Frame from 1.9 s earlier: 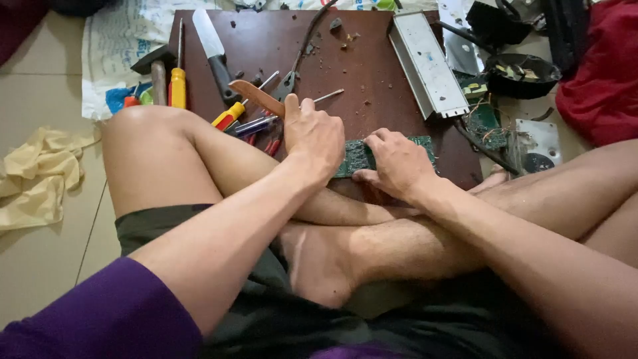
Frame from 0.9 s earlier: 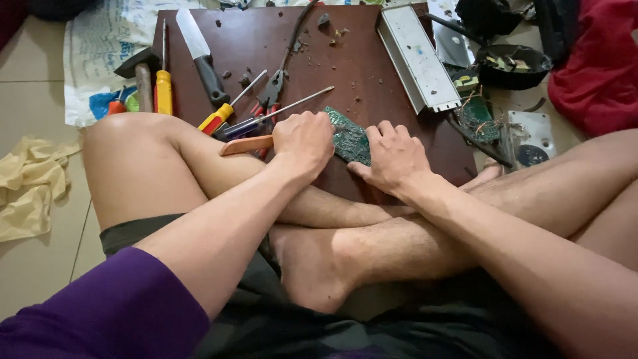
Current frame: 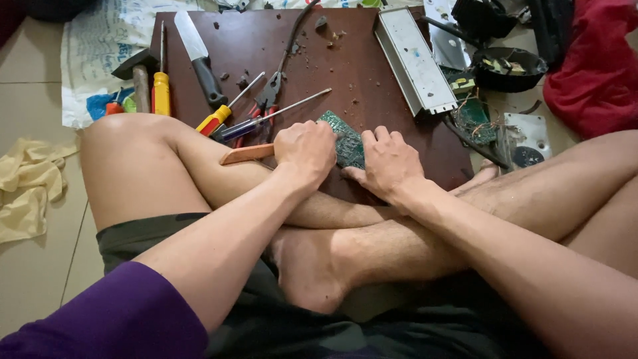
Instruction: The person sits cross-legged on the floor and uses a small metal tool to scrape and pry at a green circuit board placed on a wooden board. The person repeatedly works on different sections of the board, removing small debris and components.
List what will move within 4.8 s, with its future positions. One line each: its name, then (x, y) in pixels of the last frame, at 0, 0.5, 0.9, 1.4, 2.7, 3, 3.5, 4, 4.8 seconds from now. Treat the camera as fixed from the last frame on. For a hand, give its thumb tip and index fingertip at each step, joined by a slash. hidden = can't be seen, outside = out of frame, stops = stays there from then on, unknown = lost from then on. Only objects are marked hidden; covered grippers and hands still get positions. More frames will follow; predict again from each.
green circuit board: (363, 153) (363, 152) (360, 153) (361, 154) (361, 154) (362, 155) (364, 158) (372, 162) (375, 153)
left hand: (331, 138)/(316, 143) (331, 137)/(316, 141) (325, 141)/(313, 146) (328, 152)/(323, 152) (326, 142)/(317, 142) (326, 144)/(319, 146) (326, 152)/(323, 155) (320, 159)/(321, 155) (324, 147)/(322, 145)
right hand: (350, 172)/(371, 147) (351, 172)/(371, 148) (349, 173)/(370, 149) (352, 173)/(371, 148) (352, 173)/(372, 149) (352, 174)/(372, 150) (354, 177)/(368, 140) (359, 178)/(357, 145) (368, 171)/(369, 148)

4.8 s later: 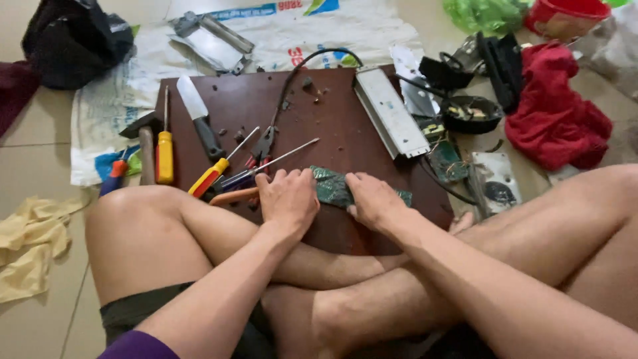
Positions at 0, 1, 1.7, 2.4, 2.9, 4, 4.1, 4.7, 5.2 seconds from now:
green circuit board: (359, 191) (366, 199) (365, 203) stops
left hand: (309, 186)/(307, 185) (316, 191)/(307, 197) (320, 191)/(314, 194) (308, 186)/(299, 187) (319, 190)/(310, 192) stops
right hand: (352, 210)/(353, 187) (365, 216)/(356, 195) (361, 221)/(363, 196) (354, 220)/(362, 197) stops

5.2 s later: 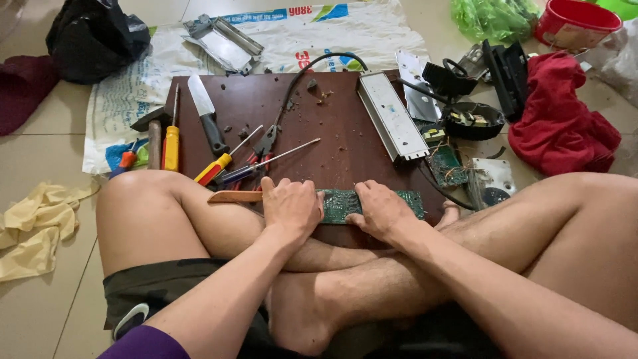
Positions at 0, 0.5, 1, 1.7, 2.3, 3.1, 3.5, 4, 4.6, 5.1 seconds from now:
green circuit board: (367, 206) (366, 206) (366, 206) (366, 205) (367, 204) (366, 204) (366, 203) (367, 200) (379, 197) (381, 198)
knife with orange-brown wooden handle: (268, 196) (267, 197) (268, 196) (267, 194) (265, 192) (254, 186) (251, 177) (239, 183) (258, 208) (258, 208)
long screwdriver with dark blue handle: (269, 161) (269, 161) (269, 161) (269, 161) (269, 161) (269, 161) (269, 161) (269, 161) (266, 161) (292, 226)
left hand: (318, 194)/(306, 197) (318, 190)/(306, 197) (318, 192)/(307, 198) (316, 191)/(307, 196) (316, 191)/(302, 196) (308, 194)/(296, 195) (301, 200)/(294, 201) (287, 181)/(280, 185) (259, 166)/(255, 161) (294, 241)/(299, 231)
right hand: (351, 219)/(361, 196) (351, 219)/(360, 196) (350, 218)/(360, 195) (351, 218)/(359, 194) (351, 218)/(360, 193) (350, 217)/(359, 191) (351, 217)/(360, 190) (353, 215)/(363, 192) (346, 205)/(340, 182) (342, 205)/(341, 176)

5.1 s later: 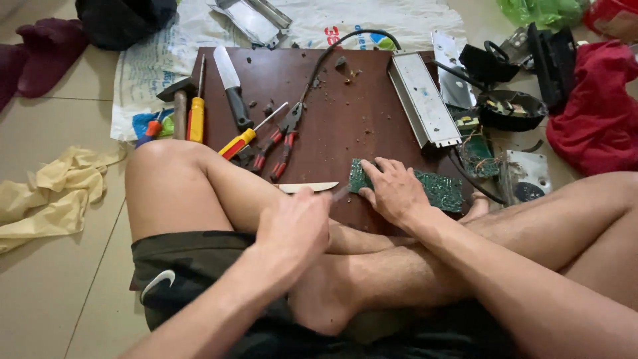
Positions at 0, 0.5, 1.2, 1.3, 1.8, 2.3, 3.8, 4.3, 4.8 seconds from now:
long screwdriver with dark blue handle: (317, 207) (338, 212) (349, 206) (350, 204) (351, 203) (350, 203) stops
left hand: (315, 224)/(320, 214) (339, 234)/(337, 222) (348, 229)/(347, 208) (351, 223)/(351, 222) (355, 220)/(353, 216) (355, 213)/(351, 212) (343, 224)/(349, 207) (346, 216)/(346, 199) (341, 223)/(342, 208)
right hand: (364, 191)/(364, 162) (362, 190)/(374, 164) (362, 188)/(379, 173) stops

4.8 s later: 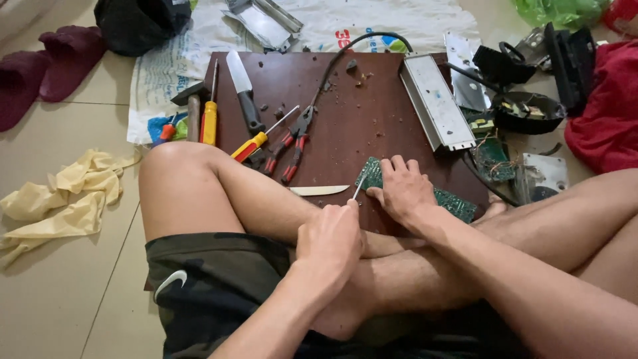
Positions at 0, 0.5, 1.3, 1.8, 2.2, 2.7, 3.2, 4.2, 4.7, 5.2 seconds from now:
left hand: (347, 225)/(348, 210) (350, 228)/(349, 208) (351, 239)/(352, 217) (356, 237)/(357, 208) (354, 232)/(359, 212) (354, 222)/(363, 211) (353, 227)/(365, 225) (351, 239)/(351, 245) (355, 234)/(357, 239) (349, 237)/(354, 243)

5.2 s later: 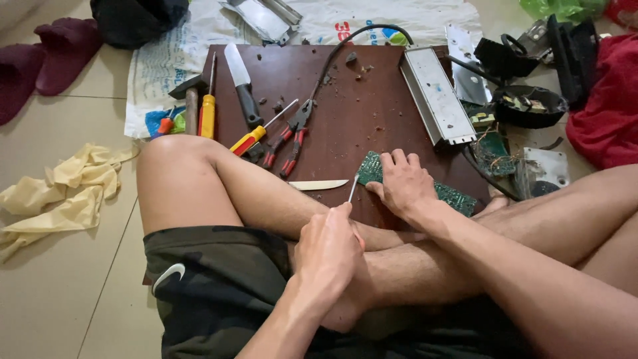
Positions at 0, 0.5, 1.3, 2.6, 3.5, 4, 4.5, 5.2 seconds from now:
green circuit board: (416, 184) (418, 187) (419, 184) (415, 184) (415, 184) (417, 184) (410, 187) (390, 172)
long screwdriver with dark blue handle: (347, 208) (348, 211) (351, 206) (351, 204) (348, 200) (355, 210) (370, 210) (341, 188)
left hand: (348, 233)/(353, 239) (349, 228)/(355, 222) (353, 221)/(362, 226) (356, 226)/(358, 207) (346, 192)/(344, 184) (355, 232)/(362, 217) (364, 234)/(372, 218) (341, 199)/(350, 214)
right hand: (371, 184)/(387, 160) (374, 188)/(390, 167) (372, 186)/(388, 163) (372, 186)/(388, 166) (373, 186)/(388, 164) (376, 186)/(390, 161) (381, 191)/(387, 158) (404, 191)/(406, 166)

